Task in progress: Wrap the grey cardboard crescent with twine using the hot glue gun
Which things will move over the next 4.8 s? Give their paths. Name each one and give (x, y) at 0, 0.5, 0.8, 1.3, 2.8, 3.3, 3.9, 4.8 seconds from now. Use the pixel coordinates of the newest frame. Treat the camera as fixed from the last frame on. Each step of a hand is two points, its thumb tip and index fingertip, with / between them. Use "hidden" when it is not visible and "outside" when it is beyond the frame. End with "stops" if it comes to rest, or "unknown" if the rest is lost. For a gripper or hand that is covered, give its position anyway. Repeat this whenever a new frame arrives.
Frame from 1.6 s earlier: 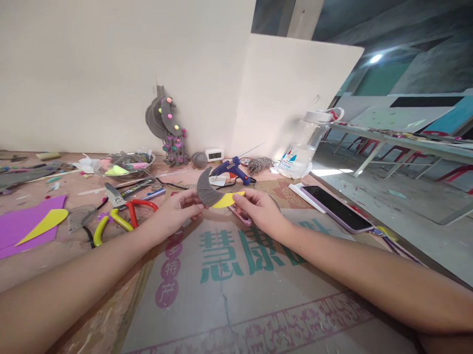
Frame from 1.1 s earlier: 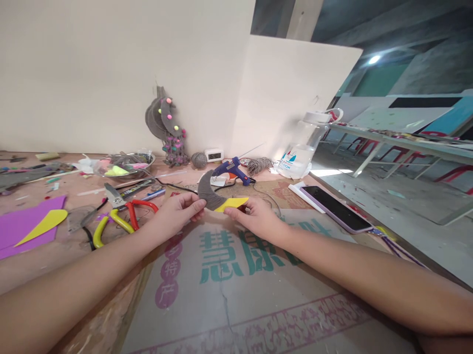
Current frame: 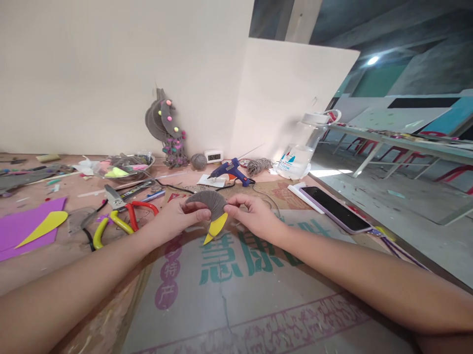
grey twine strand: (225, 211) (223, 212) (225, 210) (200, 231) stops
left hand: (212, 212)/(212, 213) (212, 208)/(209, 219) (212, 208)/(208, 219) (208, 206)/(202, 219) (204, 203)/(199, 216) stops
right hand: (225, 207)/(224, 212) (224, 208)/(226, 215) (225, 208)/(227, 219) (235, 202)/(236, 199) (230, 211)/(222, 194) (231, 209)/(227, 203) stops

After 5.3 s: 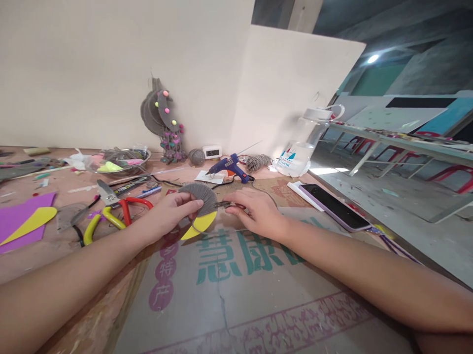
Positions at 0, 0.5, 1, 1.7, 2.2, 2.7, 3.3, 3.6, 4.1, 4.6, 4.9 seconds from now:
twine-wrapped grey and yellow crescent: (207, 202) (207, 201) (207, 200) (207, 200) (207, 200) (207, 201) (207, 201) (206, 200) (205, 198) (197, 197) (198, 198)
pink thread snips: (231, 205) (234, 198) (231, 204) (231, 204) (231, 202) (231, 205) (229, 204) (235, 192) (235, 206) stops
left hand: (205, 202)/(200, 213) (203, 201)/(199, 211) (203, 200)/(198, 209) (201, 200)/(196, 210) (201, 199)/(194, 210) (202, 201)/(197, 212) (204, 202)/(198, 211) (202, 199)/(196, 211) (201, 197)/(199, 204) (198, 190)/(197, 197) (198, 186)/(200, 193)
right hand: (228, 209)/(224, 202) (232, 203)/(227, 194) (229, 207)/(225, 201) (229, 208)/(224, 202) (230, 206)/(225, 199) (229, 209)/(224, 201) (229, 206)/(223, 201) (234, 197)/(228, 188) (250, 182)/(245, 173) (231, 174)/(235, 165) (228, 171)/(230, 168)

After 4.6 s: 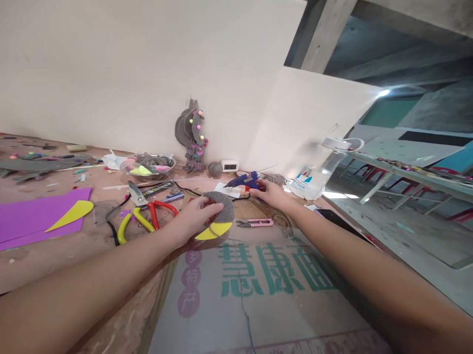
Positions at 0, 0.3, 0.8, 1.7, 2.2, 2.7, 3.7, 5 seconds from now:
blue hot glue gun: (248, 181) (247, 179) (277, 181) (268, 232) (265, 233) (264, 233) (264, 233) (269, 228)
right hand: (250, 191)/(254, 183) (246, 188)/(248, 185) (266, 192)/(262, 192) (254, 240)/(257, 235) (253, 241)/(254, 234) (251, 242)/(253, 233) (252, 242)/(254, 236) (257, 235)/(263, 233)

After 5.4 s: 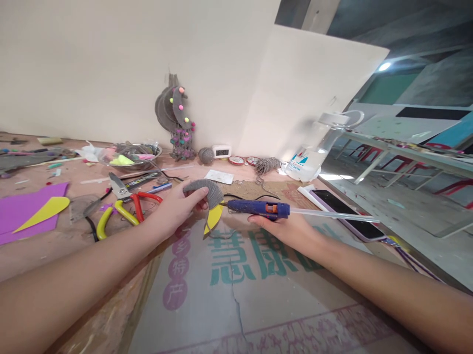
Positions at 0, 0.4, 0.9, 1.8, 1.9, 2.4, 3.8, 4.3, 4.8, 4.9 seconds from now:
twine-wrapped grey and yellow crescent: (214, 195) (214, 195) (216, 195) (216, 195) (216, 196) (214, 191) (216, 197) (217, 196) (220, 202) (220, 204)
blue hot glue gun: (262, 208) (262, 207) (268, 196) (238, 164) stops
grey twine strand: (211, 234) (211, 234) (211, 234) (211, 234) (211, 234) (217, 231) (225, 221) (222, 217) (229, 210) (229, 210)
left hand: (210, 187)/(208, 192) (210, 188)/(210, 191) (210, 188)/(208, 192) (213, 188)/(209, 194) (212, 188)/(209, 193) (206, 183)/(207, 190) (211, 190)/(210, 195) (210, 188)/(209, 193) (215, 194)/(214, 200) (217, 196)/(215, 202)
right hand: (250, 216)/(251, 213) (252, 213)/(251, 210) (259, 201)/(256, 203) (237, 171)/(241, 168) (241, 170)/(244, 167) (221, 243)/(221, 236) (233, 215)/(229, 208) (226, 226)/(228, 220) (234, 210)/(234, 214) (234, 210)/(234, 213)

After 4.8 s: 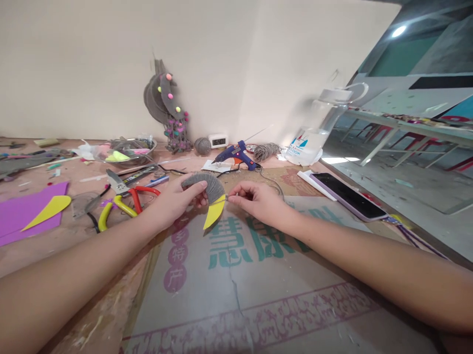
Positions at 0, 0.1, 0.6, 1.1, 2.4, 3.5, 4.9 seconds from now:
left hand: (209, 183)/(209, 189) (211, 185)/(210, 191) (211, 186)/(212, 193) (211, 187)/(212, 192) (218, 194)/(212, 205) (213, 187)/(205, 203) (215, 189)/(205, 205)
right hand: (229, 198)/(230, 202) (230, 198)/(230, 201) (232, 196)/(229, 199) (231, 199)/(230, 201) (226, 195)/(227, 204) (221, 206)/(220, 202) (222, 201)/(225, 205)

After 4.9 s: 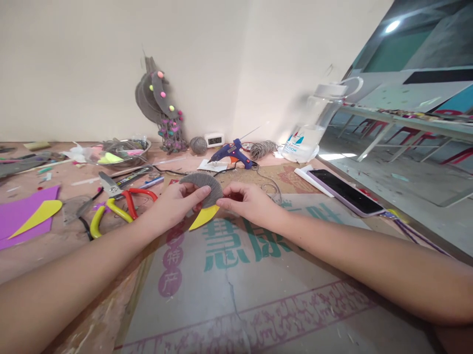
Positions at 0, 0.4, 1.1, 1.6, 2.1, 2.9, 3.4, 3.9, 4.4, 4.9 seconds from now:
grey twine strand: (220, 201) (226, 187) (221, 200) (224, 193) (223, 197) (224, 193) (223, 199) (223, 194) (224, 193) (228, 170)
right hand: (218, 201)/(221, 204) (229, 182)/(226, 195) (220, 199)/(225, 206) (222, 192)/(226, 205) (222, 197)/(225, 203) (222, 193)/(225, 204) (221, 200)/(227, 206) (222, 194)/(222, 201) (223, 192)/(226, 201) (240, 169)/(232, 173)

